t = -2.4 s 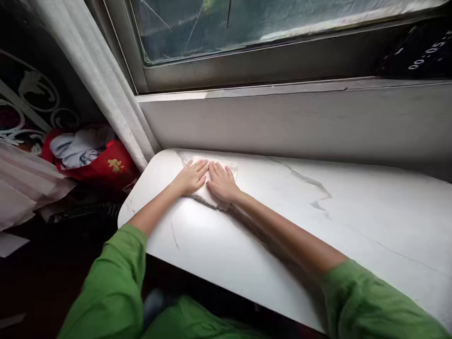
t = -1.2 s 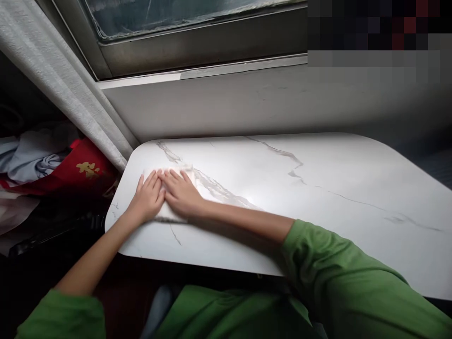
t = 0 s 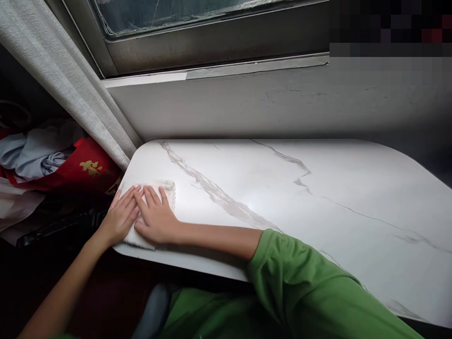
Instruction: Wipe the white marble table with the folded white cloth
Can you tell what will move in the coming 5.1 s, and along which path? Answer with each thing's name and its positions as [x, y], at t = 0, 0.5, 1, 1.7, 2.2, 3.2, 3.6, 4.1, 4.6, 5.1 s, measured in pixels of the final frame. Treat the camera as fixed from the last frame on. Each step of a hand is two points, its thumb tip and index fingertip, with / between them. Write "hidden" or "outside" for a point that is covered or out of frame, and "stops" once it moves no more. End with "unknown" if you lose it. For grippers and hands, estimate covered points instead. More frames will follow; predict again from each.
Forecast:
folded white cloth: [147, 214] [173, 149] [211, 233] [223, 151] [265, 222] [288, 166] [360, 269] [335, 154] outside [428, 187]
left hand: [137, 208]/[144, 190] [170, 140]/[172, 136] [211, 236]/[213, 206] [219, 145]/[221, 136] [266, 222]/[263, 197] [292, 169]/[288, 152] [385, 295]/[360, 244] [344, 150]/[337, 135] outside outside/[444, 167]
right hand: [134, 219]/[135, 191] [170, 145]/[172, 133] [211, 241]/[200, 208] [224, 146]/[222, 132] [267, 222]/[260, 192] [295, 169]/[287, 150] [374, 275]/[373, 236] [343, 148]/[327, 133] outside/[451, 229] [446, 182]/[418, 156]

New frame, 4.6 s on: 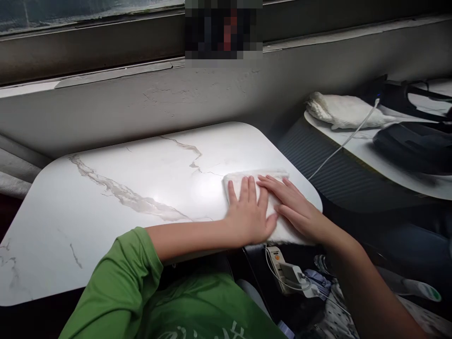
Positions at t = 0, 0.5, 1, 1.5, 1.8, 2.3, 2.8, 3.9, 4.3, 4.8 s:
folded white cloth: [263, 205] [258, 153] [254, 145] [281, 213] [242, 171] [206, 149] [205, 226] [162, 222] [141, 200] [124, 167]
left hand: [278, 213]/[264, 185] [268, 153]/[261, 139] [261, 144]/[254, 130] [296, 229]/[285, 198] [251, 170]/[244, 153] [210, 150]/[206, 136] [213, 241]/[214, 210] [157, 222]/[164, 198] [136, 190]/[141, 175] [119, 161]/[121, 150]
right hand: [273, 203]/[257, 180] [264, 148]/[251, 134] [261, 141]/[247, 130] [291, 215]/[275, 188] [247, 163]/[234, 150] [210, 145]/[200, 136] [212, 227]/[198, 198] [167, 224]/[156, 199] [141, 200]/[136, 180] [124, 168]/[120, 154]

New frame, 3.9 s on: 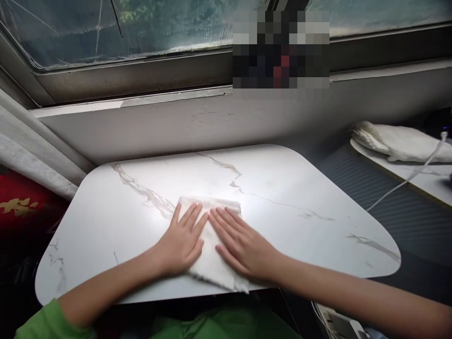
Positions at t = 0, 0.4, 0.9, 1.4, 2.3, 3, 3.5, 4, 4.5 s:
folded white cloth: [210, 241] [183, 213] [164, 177] [160, 276] [122, 211] [93, 212] [105, 188] [100, 254] [124, 176]
left hand: [205, 240]/[210, 215] [179, 202]/[182, 187] [161, 171]/[162, 160] [155, 268]/[158, 238] [119, 208]/[121, 190] [91, 205]/[99, 189] [99, 185]/[103, 173] [93, 255]/[95, 226] [122, 174]/[124, 164]
right hand: [216, 244]/[204, 215] [185, 214]/[179, 192] [165, 178]/[161, 164] [161, 285]/[152, 245] [120, 212]/[117, 195] [90, 213]/[92, 195] [100, 190]/[101, 176] [96, 265]/[93, 232] [122, 180]/[122, 167]

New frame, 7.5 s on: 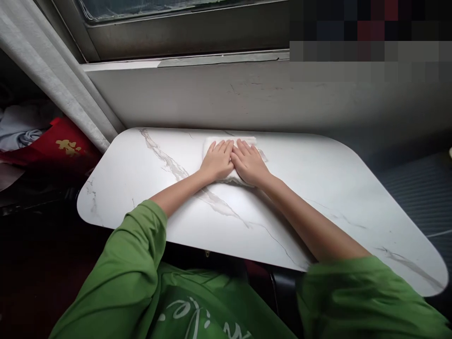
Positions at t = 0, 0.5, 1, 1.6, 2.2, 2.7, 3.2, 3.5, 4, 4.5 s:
folded white cloth: [233, 161] [244, 240] [239, 146] [268, 210] [271, 218] [280, 147] [313, 205] [344, 235] [355, 159] [411, 263]
left hand: [231, 158]/[232, 143] [250, 252]/[256, 219] [237, 139]/[240, 128] [273, 210]/[271, 186] [273, 212]/[277, 191] [280, 141]/[280, 130] [315, 205]/[316, 182] [349, 244]/[344, 212] [368, 161]/[363, 143] [424, 282]/[425, 243]
right hand: [231, 155]/[229, 145] [246, 252]/[247, 215] [240, 138]/[242, 130] [275, 213]/[272, 190] [277, 210]/[279, 191] [285, 138]/[280, 128] [319, 204]/[317, 176] [352, 236]/[350, 202] [367, 158]/[358, 141] [432, 272]/[430, 235]

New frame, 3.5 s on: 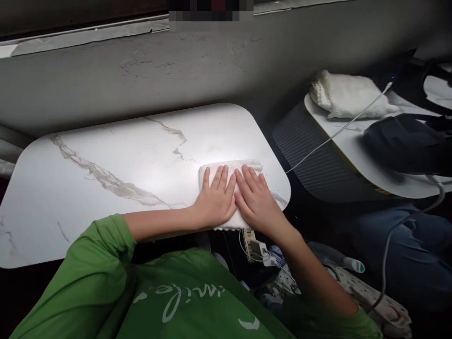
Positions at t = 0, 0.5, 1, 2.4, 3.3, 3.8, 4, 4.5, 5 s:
folded white cloth: [232, 194] [242, 128] [265, 200] [196, 157] [162, 226] [134, 179] [125, 146] [109, 213] [92, 182]
left hand: [234, 200]/[233, 176] [247, 128]/[245, 113] [269, 210]/[271, 184] [190, 158]/[193, 142] [154, 232]/[161, 208] [128, 177]/[133, 161] [116, 146]/[119, 132] [104, 211]/[110, 190] [87, 171]/[86, 157]
right hand: [236, 194]/[233, 168] [248, 125]/[244, 112] [273, 202]/[273, 177] [195, 153]/[196, 136] [159, 226]/[163, 203] [131, 173]/[136, 157] [122, 139]/[125, 129] [108, 213]/[108, 190] [87, 182]/[86, 162]

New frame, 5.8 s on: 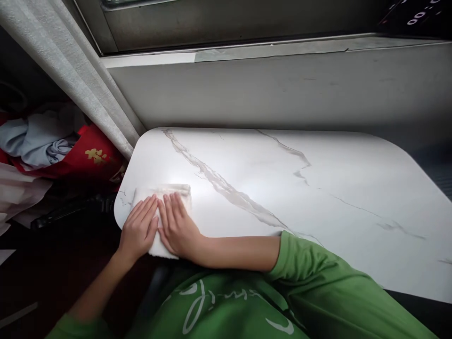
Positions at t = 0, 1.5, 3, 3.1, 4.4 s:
folded white cloth: [160, 219] [164, 226] [233, 227] [231, 201] [274, 146]
left hand: [155, 219]/[161, 198] [157, 226]/[161, 205] [232, 223]/[237, 198] [233, 195]/[236, 175] [278, 145]/[283, 128]
right hand: [157, 229]/[156, 204] [167, 247]/[163, 212] [234, 230]/[227, 201] [233, 201]/[229, 178] [283, 144]/[283, 129]

